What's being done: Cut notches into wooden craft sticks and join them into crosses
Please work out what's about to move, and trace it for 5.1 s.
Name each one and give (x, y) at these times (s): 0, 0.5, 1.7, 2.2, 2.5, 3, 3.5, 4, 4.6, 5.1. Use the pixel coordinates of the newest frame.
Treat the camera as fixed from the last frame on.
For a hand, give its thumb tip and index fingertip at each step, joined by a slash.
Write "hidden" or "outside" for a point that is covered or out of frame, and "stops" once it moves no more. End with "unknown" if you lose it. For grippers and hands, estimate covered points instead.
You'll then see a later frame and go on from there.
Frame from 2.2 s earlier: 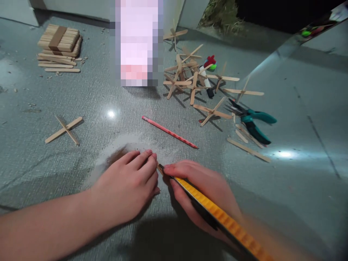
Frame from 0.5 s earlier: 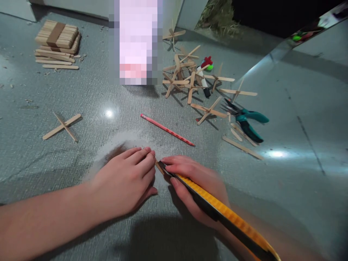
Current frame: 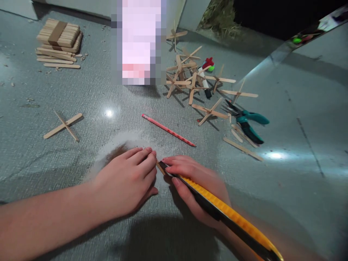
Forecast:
yellow and black utility knife: (219, 209) (211, 211) (217, 218) (241, 215) (230, 201) (228, 202) (220, 203) (209, 213) (206, 215) (209, 220)
left hand: (159, 187)/(156, 167) (160, 186)/(157, 167) (161, 187)/(155, 167) (158, 179)/(154, 168) (148, 160)/(153, 162) (153, 154)/(157, 162) (153, 156)/(159, 164) stops
right hand: (174, 176)/(166, 177) (170, 176)/(164, 176) (173, 178)/(167, 179) (181, 176)/(174, 177) (182, 172)/(175, 170) (182, 175)/(175, 172) (177, 174)/(170, 175) (172, 178)/(163, 177) (170, 178)/(159, 176) (172, 186)/(163, 179)

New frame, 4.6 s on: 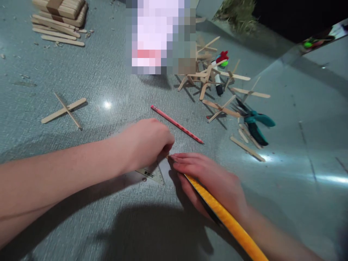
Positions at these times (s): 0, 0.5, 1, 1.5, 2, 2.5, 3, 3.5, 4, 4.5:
yellow and black utility knife: (220, 214) (224, 218) (232, 208) (226, 208) (218, 214) (222, 215) (229, 220) (228, 217) (240, 206) (230, 202)
right hand: (179, 174)/(169, 171) (180, 182)/(173, 174) (186, 174)/(176, 169) (184, 172)/(175, 170) (181, 179)/(170, 171) (181, 177)/(172, 171) (182, 178)/(172, 174) (185, 179)/(173, 176) (190, 171)/(187, 167) (187, 171)/(179, 169)

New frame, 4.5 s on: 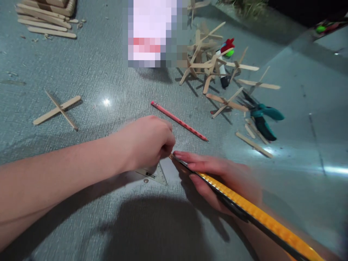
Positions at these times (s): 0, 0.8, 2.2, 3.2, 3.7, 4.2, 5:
yellow and black utility knife: (239, 206) (232, 209) (231, 190) (223, 190) (251, 179) (232, 181) (236, 179)
left hand: (161, 149)/(165, 158) (163, 150)/(164, 158) (162, 183)/(163, 157) (161, 180)/(164, 157) (160, 179)/(165, 156) (161, 183)/(164, 159) (162, 183)/(166, 158)
right hand: (190, 171)/(182, 170) (187, 171)/(181, 172) (193, 168)/(190, 171) (192, 176)/(189, 177) (208, 171)/(204, 164) (196, 168)/(195, 166) (195, 167)/(196, 169)

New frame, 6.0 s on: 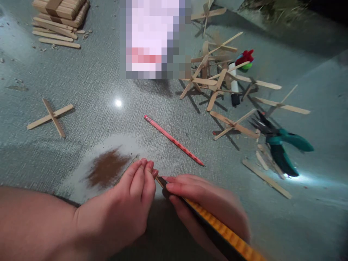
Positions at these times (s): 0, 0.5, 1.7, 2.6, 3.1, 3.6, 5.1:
yellow and black utility knife: (213, 223) (211, 223) (197, 228) (218, 228) (207, 227) (196, 241) (239, 234)
left hand: (145, 202)/(153, 174) (147, 202)/(154, 175) (145, 201)/(154, 175) (146, 200)/(153, 175) (146, 199)/(152, 175) (146, 200)/(154, 174) (152, 187)/(154, 175)
right hand: (174, 194)/(167, 197) (175, 192)/(165, 194) (171, 193)/(163, 199) (181, 196)/(175, 199) (173, 197)/(164, 199) (168, 198)/(163, 205) (191, 193)/(186, 193)

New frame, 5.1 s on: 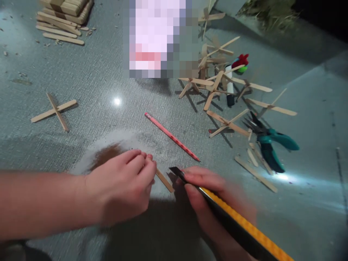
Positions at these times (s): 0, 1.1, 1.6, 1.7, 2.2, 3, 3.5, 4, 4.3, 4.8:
yellow and black utility knife: (228, 216) (291, 244) (284, 243) (283, 243) (276, 242) (217, 227) (208, 226) (199, 228) (198, 228) (191, 230)
wooden craft stick: (161, 177) (161, 150) (160, 150) (160, 150) (161, 161) (158, 166) stops
left hand: (151, 179)/(153, 169) (149, 174)/(164, 175) (149, 143)/(150, 148) (150, 142)/(151, 147) (152, 157)/(153, 160) (153, 156)/(157, 165) (150, 157)/(157, 167) (149, 157)/(154, 165) (147, 158)/(152, 164) (147, 156)/(151, 164)
right hand: (187, 184)/(183, 183) (221, 178)/(221, 174) unknown

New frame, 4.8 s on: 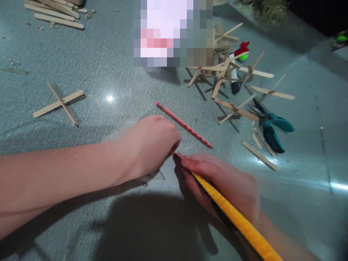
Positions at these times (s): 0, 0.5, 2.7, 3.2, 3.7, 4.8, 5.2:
yellow and black utility knife: (229, 213) (229, 218) (227, 210) (224, 213) (222, 217) hidden (275, 215)
wooden craft stick: (173, 154) (174, 154) hidden (174, 154) (175, 155) (177, 160) (176, 164)
right hand: (183, 172)/(177, 169) (185, 173)/(177, 173) (189, 173)/(179, 176) stops

